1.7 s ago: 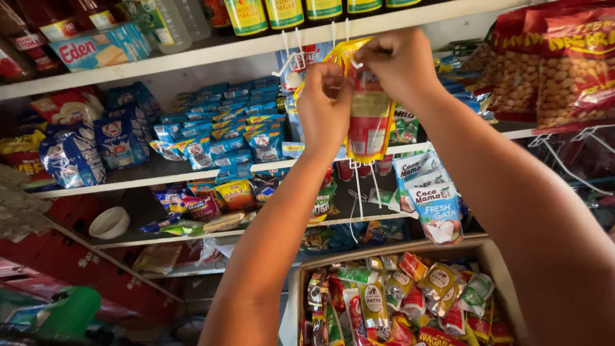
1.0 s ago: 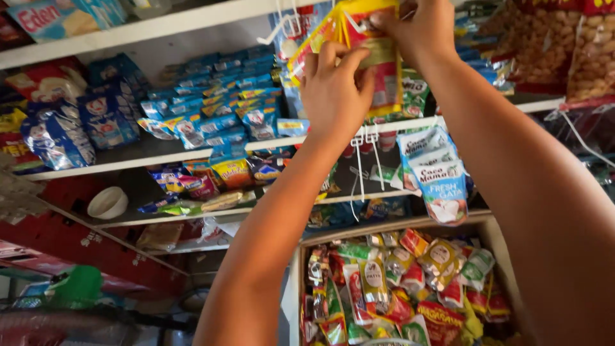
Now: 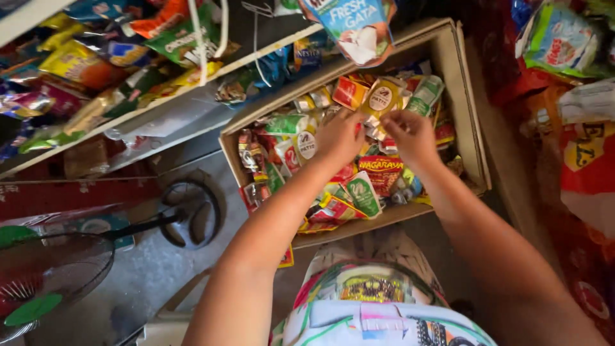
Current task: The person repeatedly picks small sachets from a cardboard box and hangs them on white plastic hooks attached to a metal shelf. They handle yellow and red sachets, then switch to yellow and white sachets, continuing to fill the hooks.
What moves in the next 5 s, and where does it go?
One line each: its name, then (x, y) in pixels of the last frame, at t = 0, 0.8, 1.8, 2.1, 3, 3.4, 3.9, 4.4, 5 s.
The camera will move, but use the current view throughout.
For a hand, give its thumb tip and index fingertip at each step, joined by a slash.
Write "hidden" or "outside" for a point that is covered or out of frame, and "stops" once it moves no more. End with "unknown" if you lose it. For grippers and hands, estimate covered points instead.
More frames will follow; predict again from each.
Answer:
yellow and red Datu Puti sachet: hidden hidden (353, 143) (346, 151) (273, 135) (158, 193) hidden hidden hidden
left hand: (364, 129)/(363, 118) (358, 91)/(359, 77) (337, 131)/(341, 127) (334, 147)/(335, 144) (256, 144)/(255, 132) (169, 95)/(178, 72) unknown
right hand: (384, 122)/(382, 121) (369, 133)/(368, 101) (367, 148)/(378, 119) (348, 157)/(360, 112) (272, 81)/(281, 72) (118, 103)/(107, 67) unknown

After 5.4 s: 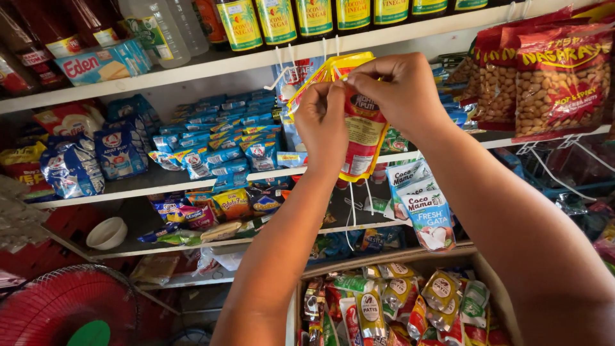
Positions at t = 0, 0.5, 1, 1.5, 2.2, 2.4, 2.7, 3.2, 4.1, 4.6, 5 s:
yellow and red Datu Puti sachet: (362, 129) (357, 124) (358, 121) (342, 149) stops
yellow and red Datu Puti sachet: hidden hidden hidden hidden hidden hidden hidden hidden (412, 296) (400, 269) (388, 201)
left hand: (337, 84)/(342, 93) (338, 89)/(335, 89) (336, 94)/(327, 94) (388, 164)/(397, 154) (470, 288)/(476, 279) (461, 325)/(463, 317) outside/(458, 338) outside/(444, 335) (415, 305)/(414, 299) (415, 297)/(404, 271) (371, 216)/(359, 196)
right hand: (353, 80)/(352, 79) (349, 77)/(362, 77) (349, 83)/(373, 77) (388, 151)/(394, 150) (474, 291)/(470, 287) (470, 328)/(467, 326) outside/(461, 342) outside (414, 326)/(419, 320) (405, 253)/(400, 256) (394, 180)/(390, 180)

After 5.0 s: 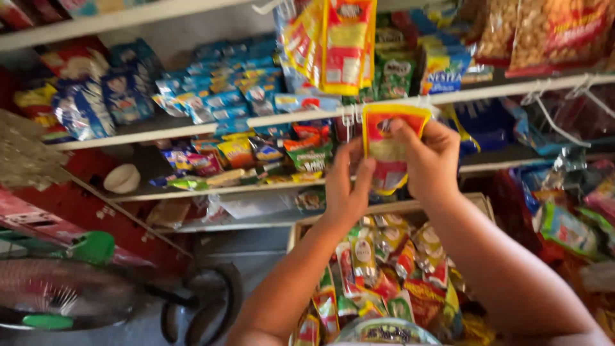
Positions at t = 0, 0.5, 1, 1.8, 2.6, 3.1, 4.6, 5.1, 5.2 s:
yellow and red Datu Puti sachet: (391, 146) (361, 66) (356, 51) (370, 39) (355, 29) hidden hidden hidden hidden
yellow and red Datu Puti sachet: hidden hidden hidden hidden hidden hidden hidden (444, 254) (432, 244)
left hand: (374, 160)/(363, 142) (330, 5)/(328, 5) outside/(322, 1) (329, 1)/(321, 1) (352, 43)/(346, 36) (445, 163)/(457, 150) (445, 269)/(446, 266) (435, 256)/(434, 253) (415, 252)/(414, 251)
right hand: (398, 125)/(394, 124) (361, 15)/(359, 10) outside outside (371, 41)/(394, 4) (452, 164)/(445, 158) (445, 277)/(462, 265) (442, 272)/(456, 259) (433, 265)/(449, 250)

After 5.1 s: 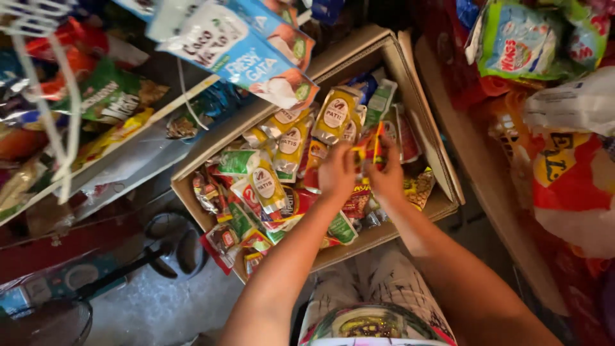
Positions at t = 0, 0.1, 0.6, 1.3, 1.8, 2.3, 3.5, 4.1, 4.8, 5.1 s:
yellow and red Datu Puti sachet: (376, 146) (359, 151) (270, 196) outside hidden hidden hidden hidden hidden hidden
yellow and red Datu Puti sachet: (357, 156) (339, 150) (248, 159) (185, 292) stops
left hand: (352, 153)/(351, 148) (326, 160)/(326, 157) (265, 190)/(260, 179) (171, 217)/(179, 210) outside unknown
right hand: (367, 163)/(381, 137) (350, 168)/(367, 136) (312, 191)/(285, 177) (218, 189)/(211, 185) unknown

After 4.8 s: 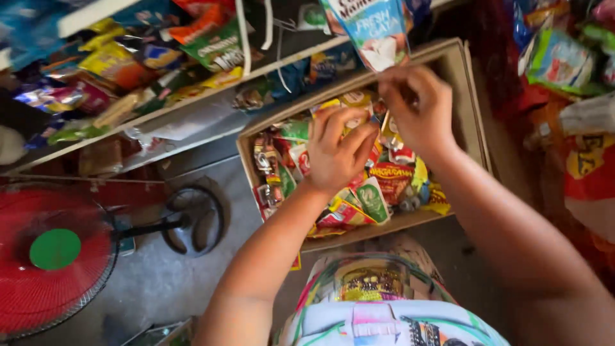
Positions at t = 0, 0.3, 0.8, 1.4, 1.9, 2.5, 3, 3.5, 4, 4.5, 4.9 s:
yellow and red Datu Puti sachet: (325, 108) (325, 108) (332, 105) (338, 154) (346, 166) (316, 175) (159, 13) outside outside outside outside
left hand: (374, 131)/(374, 125) (364, 154)/(360, 147) (339, 142)/(323, 126) (330, 164)/(324, 153) (328, 163)/(344, 152) (339, 149)/(342, 135) outside unknown
right hand: (386, 86)/(386, 80) (386, 150)/(387, 151) (364, 170)/(359, 149) (357, 166)/(353, 166) (364, 117)/(357, 110) (334, 97)/(329, 82) outside unknown

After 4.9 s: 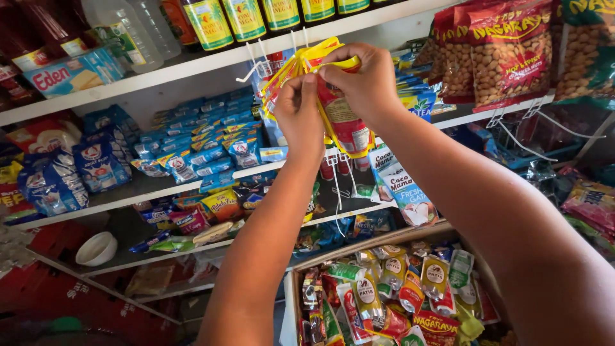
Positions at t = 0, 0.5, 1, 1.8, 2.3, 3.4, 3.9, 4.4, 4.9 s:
yellow and red Datu Puti sachet: (346, 109) (349, 108) (341, 109) hidden hidden hidden hidden (322, 123) (322, 123)
yellow and red Datu Puti sachet: outside outside outside outside outside outside (378, 305) (403, 264) (361, 162)
left hand: (309, 77)/(315, 81) (316, 85)/(311, 86) (321, 94)/(314, 93) (380, 255)/(375, 253) (355, 337)/(341, 327) outside/(379, 338) (349, 316)/(347, 319) (374, 266)/(367, 253) (324, 113)/(322, 114)
right hand: (323, 71)/(328, 65) (322, 72)/(342, 59) (330, 74)/(341, 61) (393, 244)/(394, 246) (412, 333)/(413, 334) outside (407, 302)/(403, 304) (401, 252)/(401, 246) (355, 114)/(354, 110)

